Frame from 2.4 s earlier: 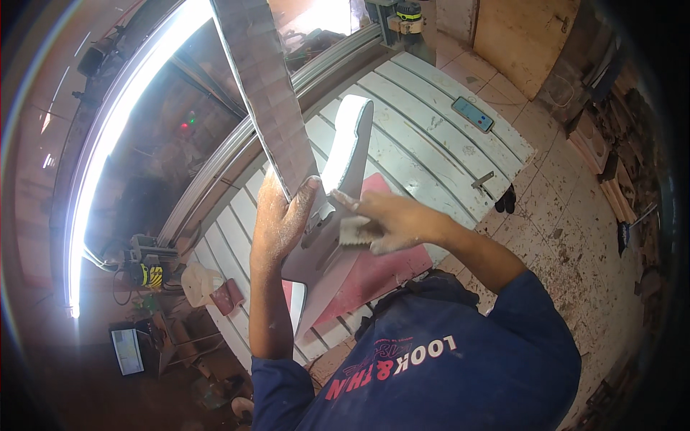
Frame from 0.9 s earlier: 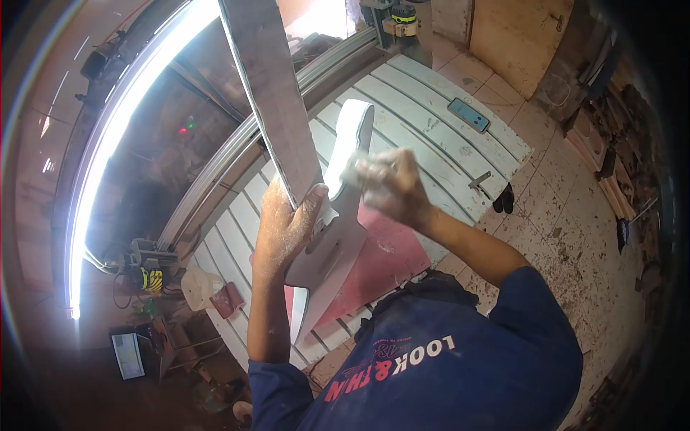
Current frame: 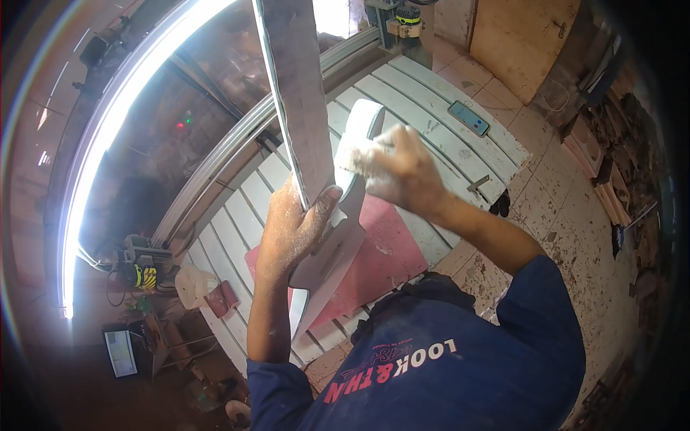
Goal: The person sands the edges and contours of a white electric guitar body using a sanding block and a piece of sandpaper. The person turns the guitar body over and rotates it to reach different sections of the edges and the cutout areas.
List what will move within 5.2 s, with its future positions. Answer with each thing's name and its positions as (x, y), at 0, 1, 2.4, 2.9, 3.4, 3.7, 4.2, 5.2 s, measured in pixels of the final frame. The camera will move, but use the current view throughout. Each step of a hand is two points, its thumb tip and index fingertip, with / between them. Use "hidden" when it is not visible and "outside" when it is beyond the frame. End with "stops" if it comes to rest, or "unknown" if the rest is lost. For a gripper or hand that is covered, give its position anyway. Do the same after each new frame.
white electric guitar: (332, 215) (344, 213) (344, 213) (344, 212) (322, 218) (342, 207) (343, 208) (350, 242)
pale sanding block: (354, 158) (371, 162) hidden hidden (425, 174) (398, 197) (433, 215) (427, 227)
gray piece of sandpaper: (357, 153) hidden hidden hidden (422, 168) (396, 193) (434, 211) (423, 231)
left hand: (339, 191)/(327, 187) (351, 193)/(342, 175) (355, 203)/(343, 188) (357, 205)/(347, 186) (329, 191)/(319, 181) (356, 203)/(343, 186) (358, 208)/(342, 186) (344, 272)/(310, 260)
right hand: (373, 176)/(354, 150) (377, 179)/(366, 148) (374, 179)/(364, 149) (375, 177)/(370, 153) (431, 201)/(422, 159) (414, 213)/(383, 159) (430, 225)/(433, 197) (364, 191)/(372, 152)

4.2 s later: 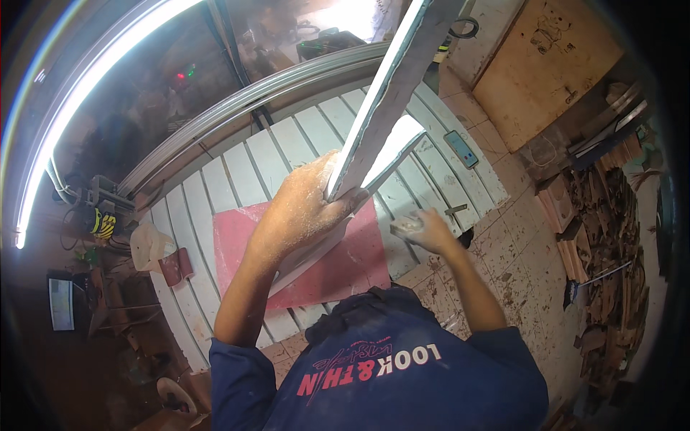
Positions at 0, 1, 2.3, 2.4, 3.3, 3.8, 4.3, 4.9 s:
white electric guitar: (345, 194) (341, 230) (315, 225) (316, 224) (311, 228) (303, 227) (308, 224) (294, 220)
pale sanding block: (406, 226) (396, 237) stops
gray piece of sandpaper: (410, 223) (396, 239) (396, 239) (396, 239) (396, 239) (395, 238) (393, 236) (283, 247)
left hand: (362, 196)/(348, 173) (319, 262)/(287, 243) (284, 268)/(261, 243) (288, 265)/(265, 240) (286, 261)/(262, 235) (288, 250)/(260, 231) (293, 252)/(263, 225) (296, 254)/(286, 235)
right hand: (403, 235)/(410, 211) (380, 179)/(396, 146) (359, 181)/(355, 186) (359, 181)/(355, 185) (390, 243)/(390, 234) (394, 249)/(390, 237) (395, 245)/(393, 235) (310, 248)/(312, 244)

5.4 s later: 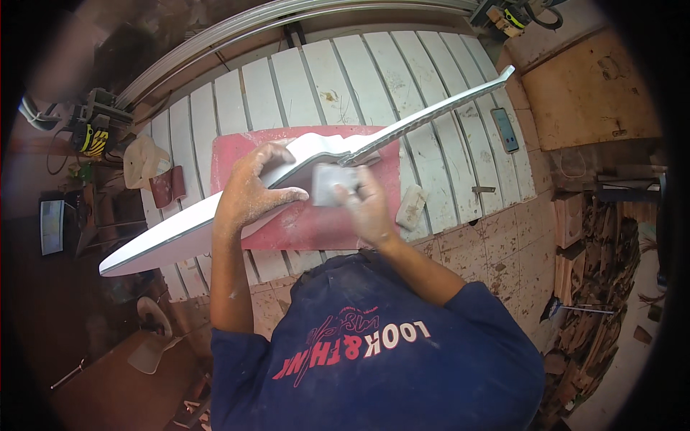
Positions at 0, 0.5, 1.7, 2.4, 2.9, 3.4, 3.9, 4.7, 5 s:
gray piece of sandpaper: (333, 184) (375, 153) hidden (370, 156) (370, 156) (369, 154) hidden hidden (408, 162)
left hand: (303, 194)/(292, 164) (309, 181)/(282, 133) (310, 177)/(281, 141) stops
right hand: (335, 187)/(336, 175) (372, 155)/(376, 154) (363, 154)/(369, 150) (365, 155)/(371, 152) (364, 153)/(371, 151) (363, 154)/(369, 152) (363, 154)/(368, 151) (359, 153)/(368, 151) (388, 162)/(391, 160)

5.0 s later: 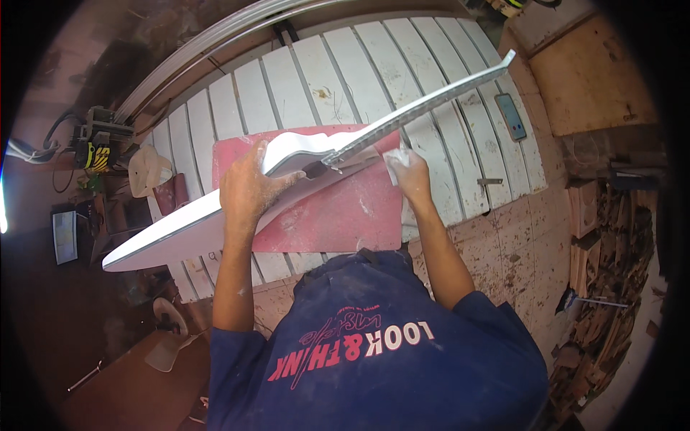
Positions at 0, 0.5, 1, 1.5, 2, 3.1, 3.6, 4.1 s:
gray piece of sandpaper: (396, 162) hidden hidden hidden hidden hidden hidden (387, 185)
right hand: (386, 158)/(390, 156) (361, 156)/(366, 150) (360, 156)/(366, 151) (361, 153)/(366, 148) (361, 154)/(367, 152) (365, 159)/(370, 153) (361, 154)/(364, 148) (383, 187)/(389, 179)

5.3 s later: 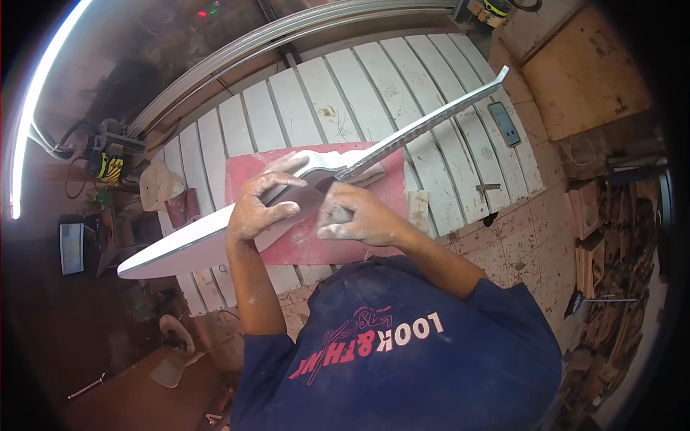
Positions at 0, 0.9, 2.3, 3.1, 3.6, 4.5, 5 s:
pale sanding block: (418, 210) (418, 210) (309, 216) (385, 186) hidden hidden hidden
gray piece of sandpaper: (335, 211) (306, 199) (302, 188) (382, 182) (383, 176) stops
left hand: (298, 205)/(299, 180) (297, 215)/(285, 199) (289, 191)/(277, 174) (327, 210)/(298, 150) (326, 190)/(299, 160) (323, 188)/(295, 160) (320, 182)/(289, 155)
right hand: (324, 236)/(326, 222) (326, 191)/(339, 184) (314, 201)/(298, 170) (379, 189)/(375, 177) (376, 170)/(383, 161) stops

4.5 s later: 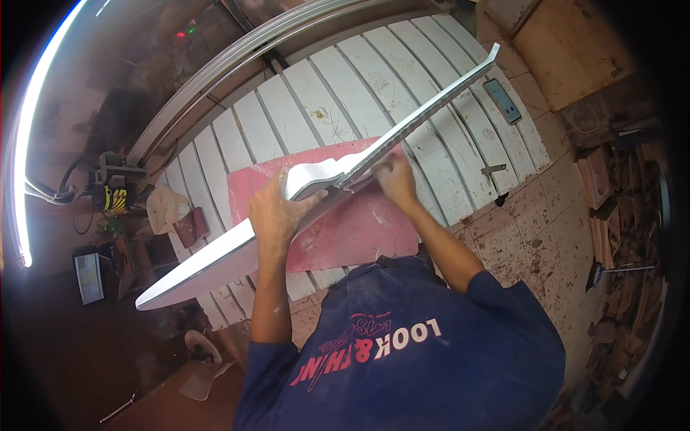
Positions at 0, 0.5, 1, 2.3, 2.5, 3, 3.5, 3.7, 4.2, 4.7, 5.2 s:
white electric guitar: (321, 180) (319, 174) (314, 167) (317, 171) (321, 172) (322, 173) (321, 175) (320, 175) (321, 175) (324, 177) (316, 171)
pale sanding block: hidden hidden (387, 162) hidden hidden hidden hidden hidden hidden (396, 191) (379, 203)
gray piece of sandpaper: (383, 169) (384, 166) (387, 158) hidden hidden hidden hidden hidden hidden (393, 189) (377, 201)
left hand: (321, 195)/(290, 171) (317, 189)/(284, 166) (308, 178)/(273, 155) (320, 186)/(285, 164) (320, 186)/(288, 164) (320, 188)/(289, 165) (321, 190)/(289, 168) (321, 190)/(288, 168) (322, 193)/(289, 171) (321, 191)/(287, 171) (315, 184)/(280, 162)
right hand: (376, 169)/(380, 161) (374, 171)/(383, 158) (373, 169)/(382, 157) (374, 166)/(377, 157) (369, 169)/(370, 159) (370, 167)/(378, 160) (373, 168)/(380, 159) (373, 168)/(379, 159) (373, 165)/(378, 160) (396, 192)/(394, 150) (376, 210)/(365, 163)

